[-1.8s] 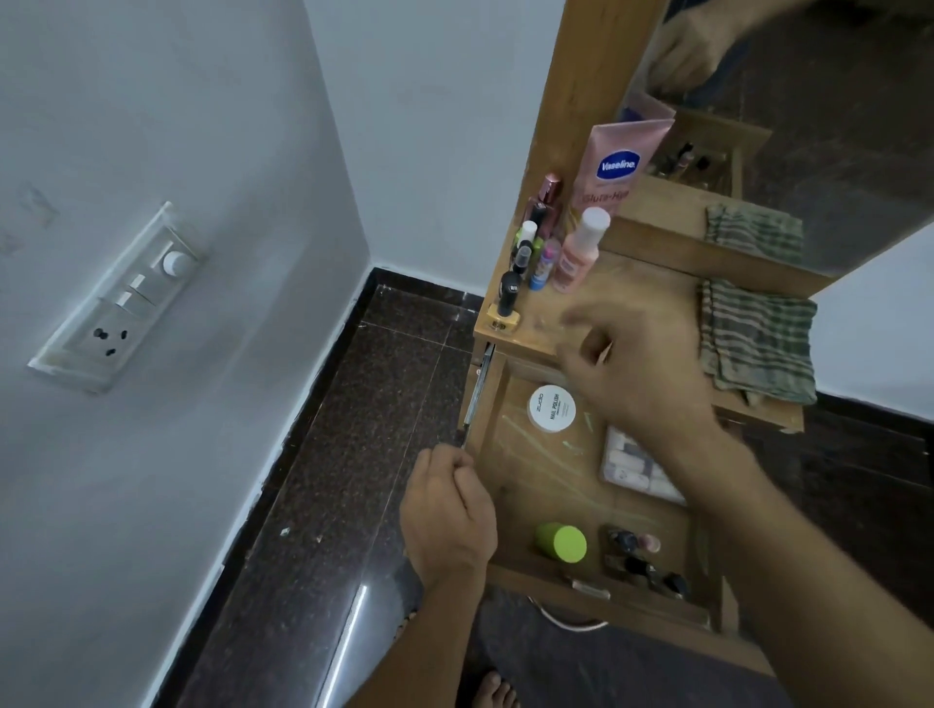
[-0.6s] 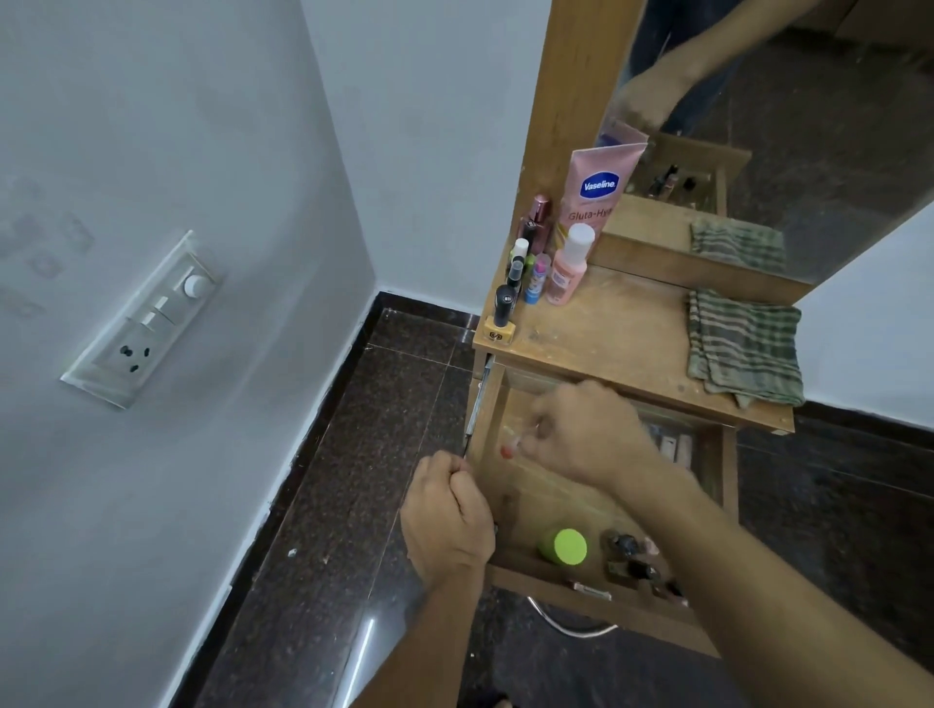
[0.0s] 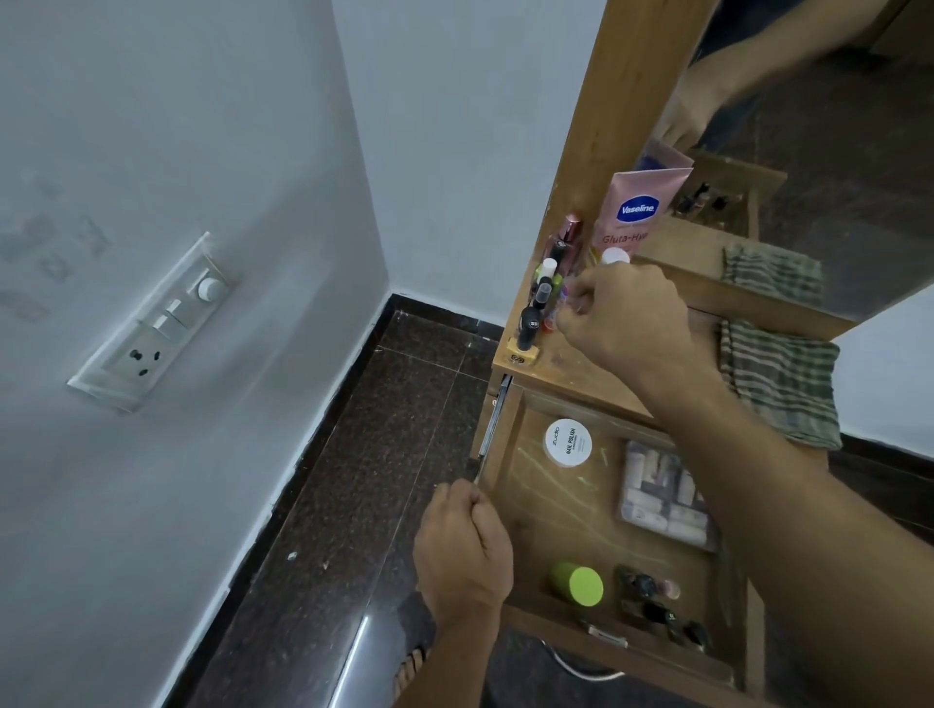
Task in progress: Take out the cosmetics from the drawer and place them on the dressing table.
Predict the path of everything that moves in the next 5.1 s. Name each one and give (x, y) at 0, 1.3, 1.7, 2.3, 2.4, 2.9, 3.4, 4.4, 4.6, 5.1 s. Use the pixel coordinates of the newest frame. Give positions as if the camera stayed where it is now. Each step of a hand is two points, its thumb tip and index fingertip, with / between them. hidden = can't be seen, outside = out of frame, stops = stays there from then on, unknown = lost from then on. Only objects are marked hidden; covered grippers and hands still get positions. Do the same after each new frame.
green glass bottle with black cap: hidden (502, 562) (502, 554) (545, 481) (568, 439) (564, 345) (559, 336) stops
lime green cylindrical bottle: (578, 582) (578, 582) (578, 582) (578, 582) (578, 582) (578, 582) (578, 582) (578, 582) (581, 585) (594, 533)
right hand: (567, 300)/(567, 295) (519, 567)/(528, 553) (498, 574)/(510, 565) (555, 490)/(561, 478) (576, 442)/(580, 432) (574, 341)/(575, 330) (567, 324)/(569, 312) (595, 598)/(587, 551) (597, 619)/(585, 568) (597, 554)/(598, 524)

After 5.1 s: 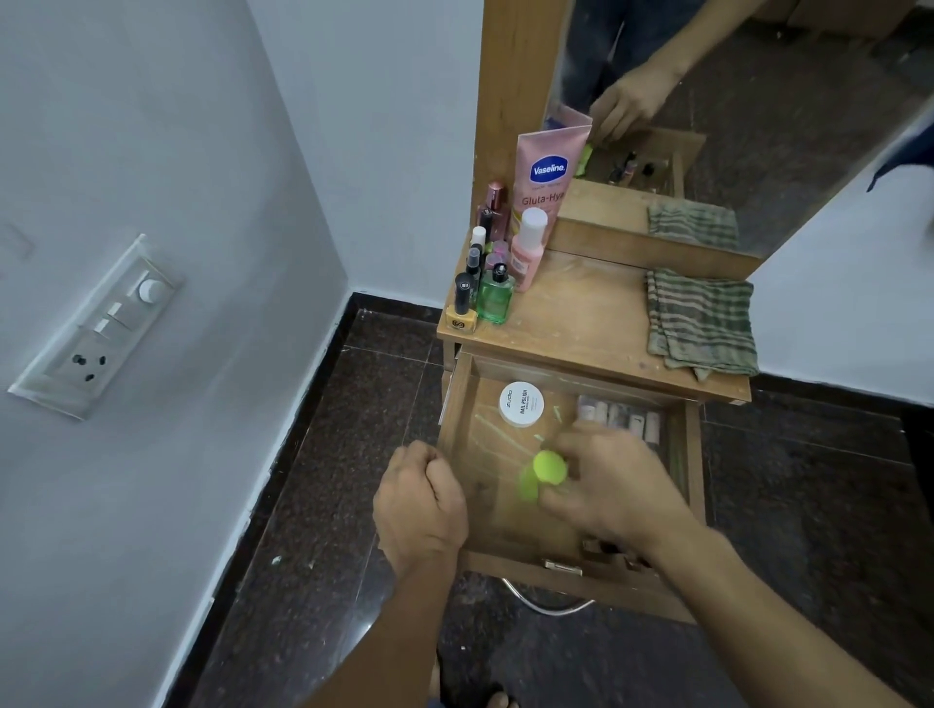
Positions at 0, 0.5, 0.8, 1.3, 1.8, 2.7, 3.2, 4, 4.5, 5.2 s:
lime green cylindrical bottle: (541, 474) (550, 280) (535, 282) (527, 276) stops
small glass vial with dark cap: (592, 518) (592, 518) (592, 518) (592, 518) (592, 518) (593, 517) (585, 347) (553, 243) (547, 246) (547, 252)
left hand: (427, 466)/(445, 473) (429, 462)/(447, 470) (431, 463)/(447, 470) (435, 462)/(448, 471) (437, 464)/(449, 471) (443, 464)/(448, 478) (445, 465)/(452, 481) stops
right hand: (542, 489)/(544, 465) (548, 278)/(555, 262) (532, 277)/(539, 261) (523, 266)/(529, 254) (567, 320)/(578, 301) (594, 514)/(588, 494) (584, 346)/(590, 338) (554, 244)/(549, 238) (548, 259)/(545, 241) (606, 339)/(605, 326)

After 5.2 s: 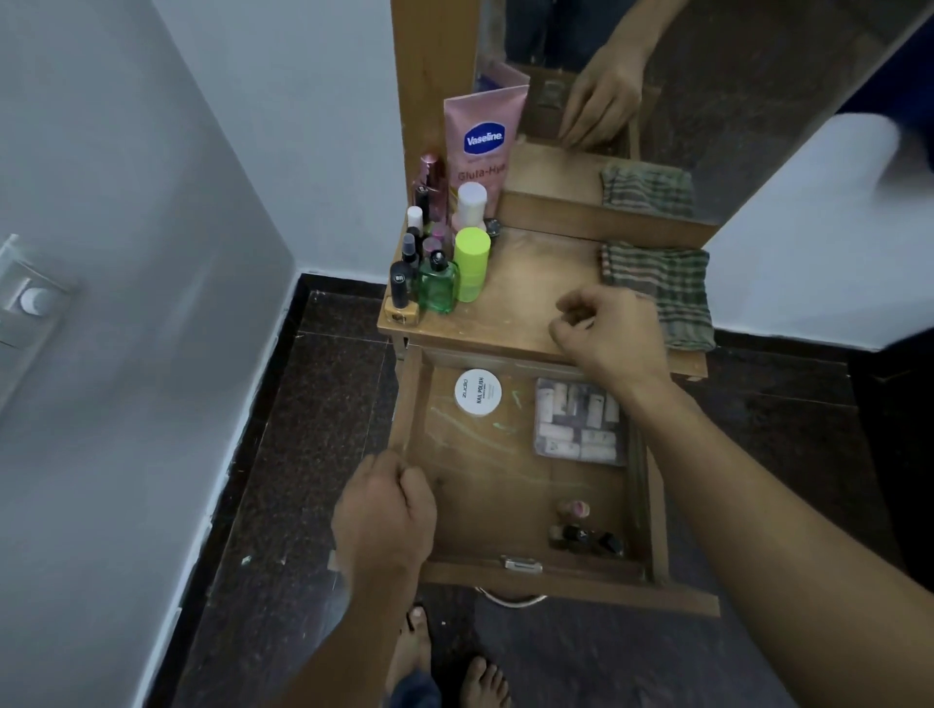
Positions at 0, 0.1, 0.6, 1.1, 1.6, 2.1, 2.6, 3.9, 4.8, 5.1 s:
yellow lip balm with pink cap: (575, 509) (575, 509) (571, 505) (556, 437) (500, 254) (495, 236) stops
square clear nail polish bottle with black cap: (568, 536) (568, 536) (568, 536) (568, 536) (568, 536) (568, 536) (568, 536) (568, 534) (472, 307) (451, 311)
right hand: (557, 324)/(556, 310) (563, 392)/(565, 390) (566, 506)/(588, 486) (567, 431)/(578, 422) (520, 245)/(521, 241) (498, 236)/(505, 236) (489, 236)/(507, 228) (581, 535)/(567, 521) (475, 302)/(481, 298) (447, 305)/(452, 295)

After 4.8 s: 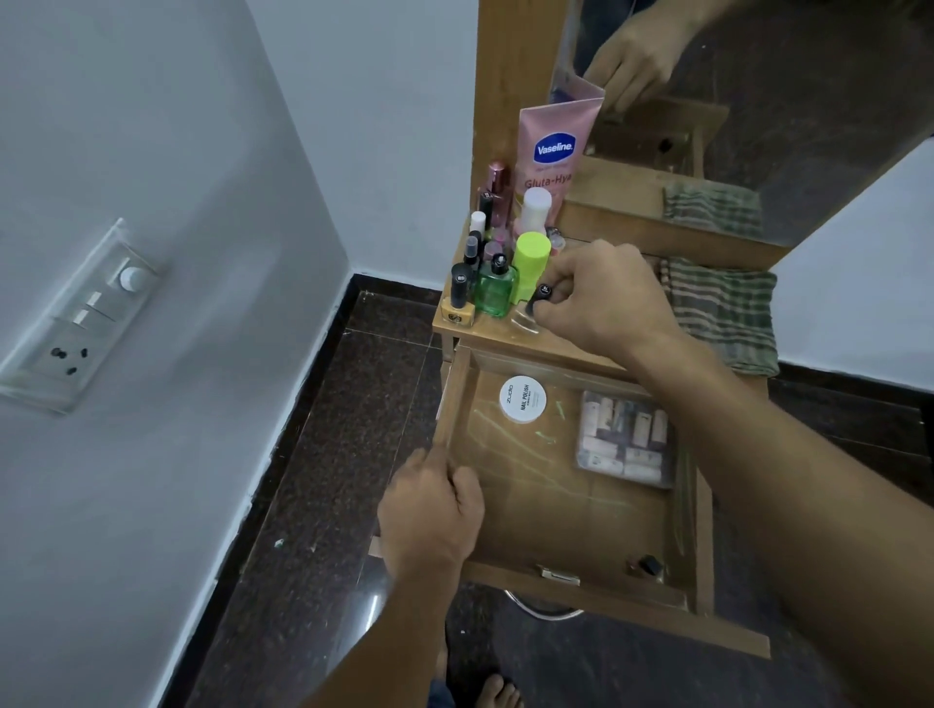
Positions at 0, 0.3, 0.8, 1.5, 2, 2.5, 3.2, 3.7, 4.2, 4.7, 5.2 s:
square clear nail polish bottle with black cap: (530, 312) (508, 315) stops
small clear nail polish bottle with black cap: (645, 568) (645, 568) (645, 568) (645, 562) (610, 460) (549, 311) (527, 294) stops
left hand: (454, 472)/(452, 488) (453, 472)/(455, 488) (456, 472)/(458, 487) (458, 473)/(455, 483) (455, 474)/(453, 487) (459, 472)/(457, 489) (460, 471)/(460, 488) (461, 471)/(461, 489) (483, 489)/(474, 500) (589, 431)/(581, 439) (597, 447)/(579, 440)
right hand: (534, 307)/(541, 304) (506, 308)/(511, 300) (519, 307)/(518, 292) (647, 548)/(661, 533) (609, 459)/(622, 450) (553, 302)/(553, 293) (524, 288)/(543, 298) (537, 276)/(549, 286) (616, 476)/(629, 445) (608, 459)/(643, 435) (603, 470)/(631, 436)

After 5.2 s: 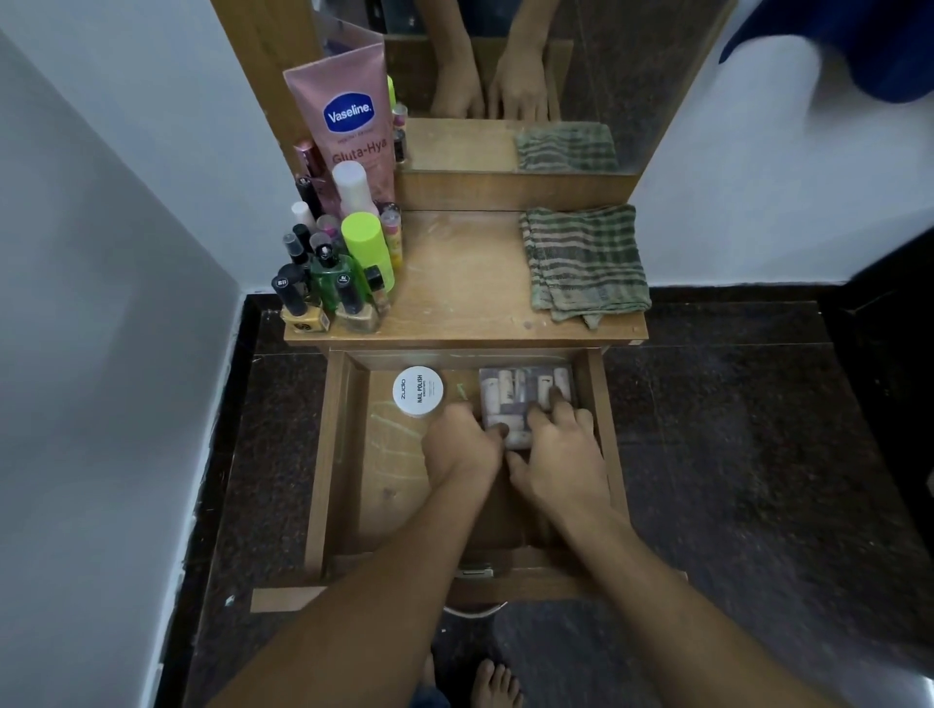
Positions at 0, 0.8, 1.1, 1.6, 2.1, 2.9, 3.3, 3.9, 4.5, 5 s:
clear plastic box of false nails: (525, 404) (490, 426) (491, 433) (485, 390) (481, 315) (471, 281) (466, 251) (465, 241) stops
left hand: (501, 422)/(484, 419) (462, 447)/(450, 435) (458, 450)/(452, 433) (444, 408)/(432, 380) (471, 340)/(450, 319) (456, 346)/(415, 296) (466, 400)/(429, 355) (435, 433)/(422, 395) (390, 410)/(395, 387) (401, 409)/(411, 386)
right hand: (509, 445)/(534, 401) (523, 450)/(533, 441) (525, 461)/(527, 437) (518, 422)/(524, 382) (515, 345)/(514, 317) (495, 319)/(506, 292) (486, 279)/(501, 259) (484, 278)/(500, 248) (412, 406)/(429, 387) (410, 408)/(424, 386)

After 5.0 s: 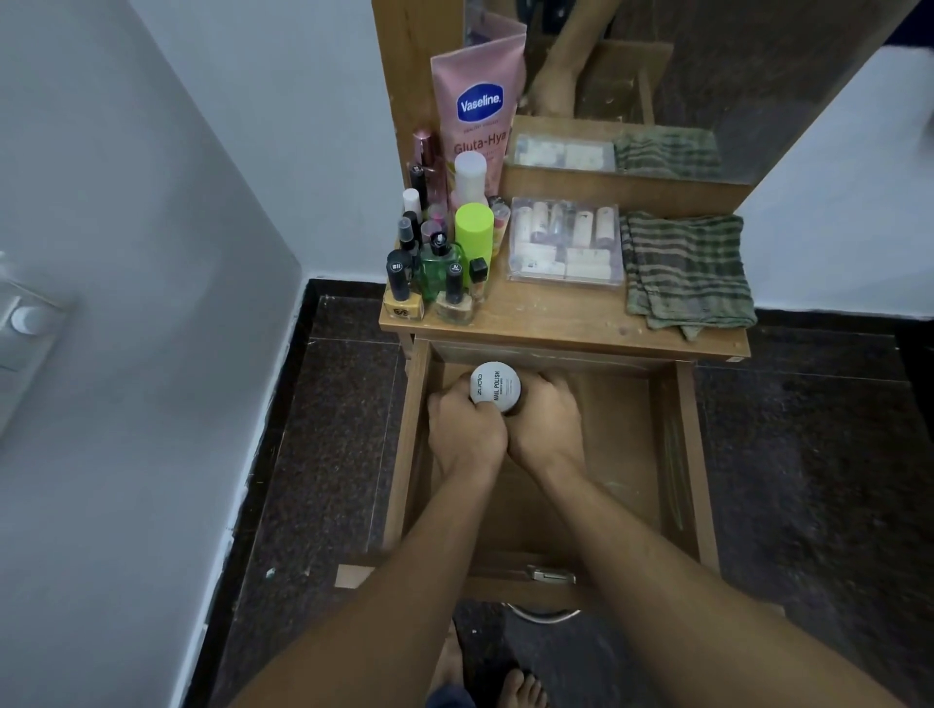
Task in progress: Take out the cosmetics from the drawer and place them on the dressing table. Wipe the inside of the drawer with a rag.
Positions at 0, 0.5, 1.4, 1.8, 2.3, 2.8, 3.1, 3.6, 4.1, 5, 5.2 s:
round white jar: (495, 387) (567, 364) (576, 305) stops
left hand: (481, 404)/(489, 382) (538, 395)/(532, 340) (556, 335)/(554, 293) (552, 349)/(548, 303) (551, 415)/(553, 383) (548, 471)/(554, 449) (546, 492)/(556, 469) (549, 491)/(557, 478) (547, 494)/(552, 478) (556, 502)/(566, 497) (557, 500)/(568, 500)
right hand: (488, 404)/(501, 383) (545, 393)/(577, 353) (553, 322)/(575, 318) (553, 339)/(587, 318) (595, 412)/(603, 387) (578, 471)/(573, 455) (566, 497)/(556, 487) (564, 504)/(554, 503) (566, 511)/(554, 510) (632, 276)/(672, 230) (648, 276)/(666, 236)

